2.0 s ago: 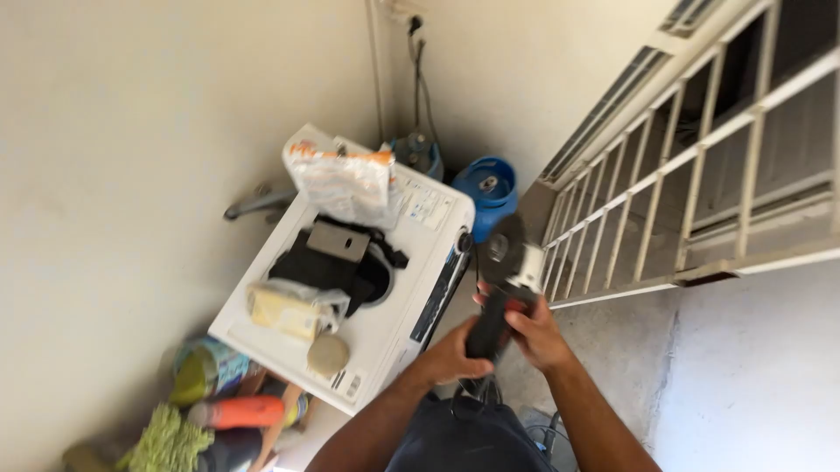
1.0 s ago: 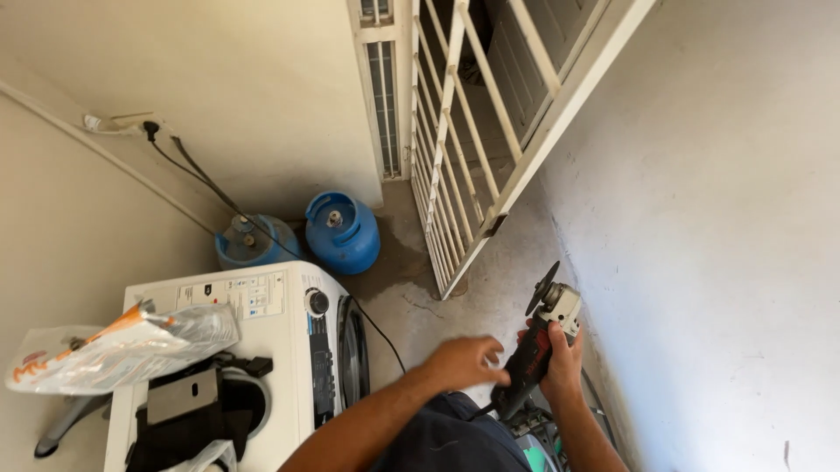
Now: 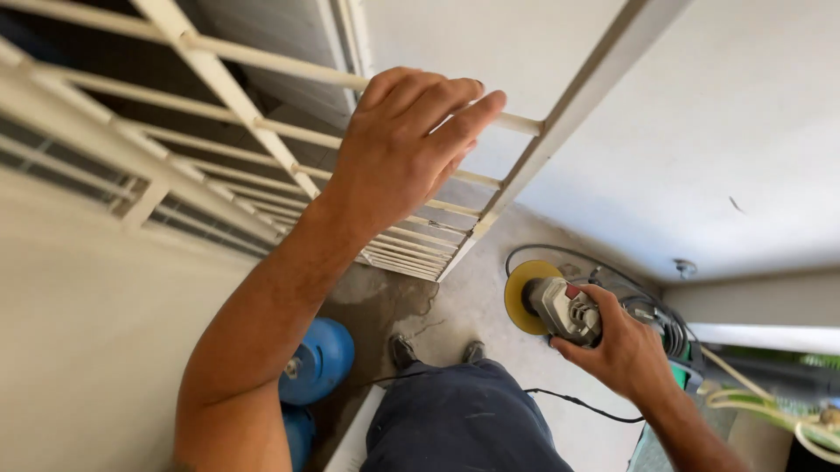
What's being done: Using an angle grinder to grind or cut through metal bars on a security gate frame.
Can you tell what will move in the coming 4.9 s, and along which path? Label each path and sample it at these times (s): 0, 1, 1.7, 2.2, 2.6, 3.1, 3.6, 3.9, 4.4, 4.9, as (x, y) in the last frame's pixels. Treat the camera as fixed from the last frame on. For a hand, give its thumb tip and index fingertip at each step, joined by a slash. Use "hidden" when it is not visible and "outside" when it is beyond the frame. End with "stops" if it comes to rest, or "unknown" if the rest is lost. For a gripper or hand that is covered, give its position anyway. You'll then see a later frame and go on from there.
corded angle grinder: (556, 307) (508, 255) (502, 250) stops
left hand: (471, 122)/(498, 100) (416, 190)/(416, 184) (417, 194)/(412, 188) (417, 194)/(412, 189) (416, 195)/(412, 189) (416, 194)/(412, 188) (484, 251)/(473, 181) (482, 253)/(471, 192) stops
right hand: (557, 345)/(584, 291) (503, 293)/(533, 240) (494, 285)/(525, 233) (490, 279)/(522, 231) (483, 279)/(515, 231) (487, 288)/(519, 238) (485, 287)/(518, 236) stops

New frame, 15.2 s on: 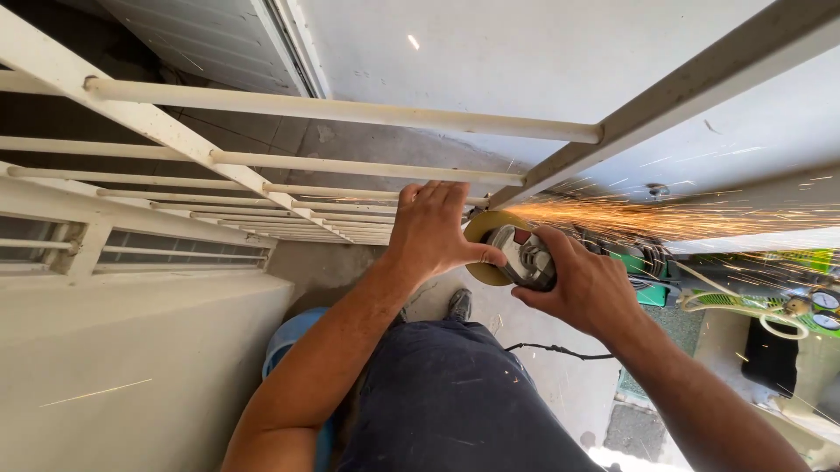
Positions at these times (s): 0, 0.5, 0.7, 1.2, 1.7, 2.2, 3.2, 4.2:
corded angle grinder: (517, 254) (512, 254) (511, 254) (513, 254) (513, 255) (512, 257) (542, 263) (520, 254)
white barred metal gate: (299, 178) (298, 176) (298, 177) (298, 178) (297, 178) (297, 177) (322, 186) (303, 179)
left hand: (506, 260)/(466, 190) (501, 262)/(463, 189) (501, 263)/(461, 188) (503, 261)/(460, 188) (503, 264)/(461, 188) (501, 265)/(464, 186) (504, 272)/(488, 180) (505, 265)/(487, 184)
right hand: (516, 295)/(534, 234) (510, 296)/(528, 234) (510, 295)/(528, 233) (511, 297)/(527, 233) (512, 297)/(529, 235) (512, 298)/(527, 237) (548, 307)/(560, 241) (522, 298)/(536, 231)

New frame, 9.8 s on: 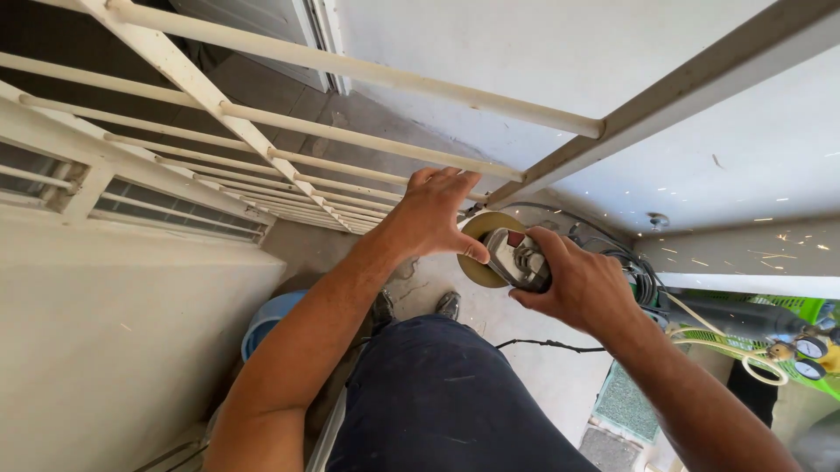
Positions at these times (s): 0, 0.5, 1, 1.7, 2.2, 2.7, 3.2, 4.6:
corded angle grinder: (512, 256) (513, 276) (494, 261) (488, 244) (484, 240) (483, 237) stops
left hand: (489, 259)/(480, 175) (474, 236)/(461, 165) (476, 275)/(489, 179) (466, 253)/(487, 178) (462, 250)/(486, 172) (462, 245)/(487, 169) stops
right hand: (516, 296)/(528, 235) (506, 313)/(532, 262) (485, 292)/(511, 244) (483, 277)/(502, 227) (479, 274)/(498, 224) (478, 269)/(495, 220) (477, 265)/(495, 219) (475, 263)/(492, 215)

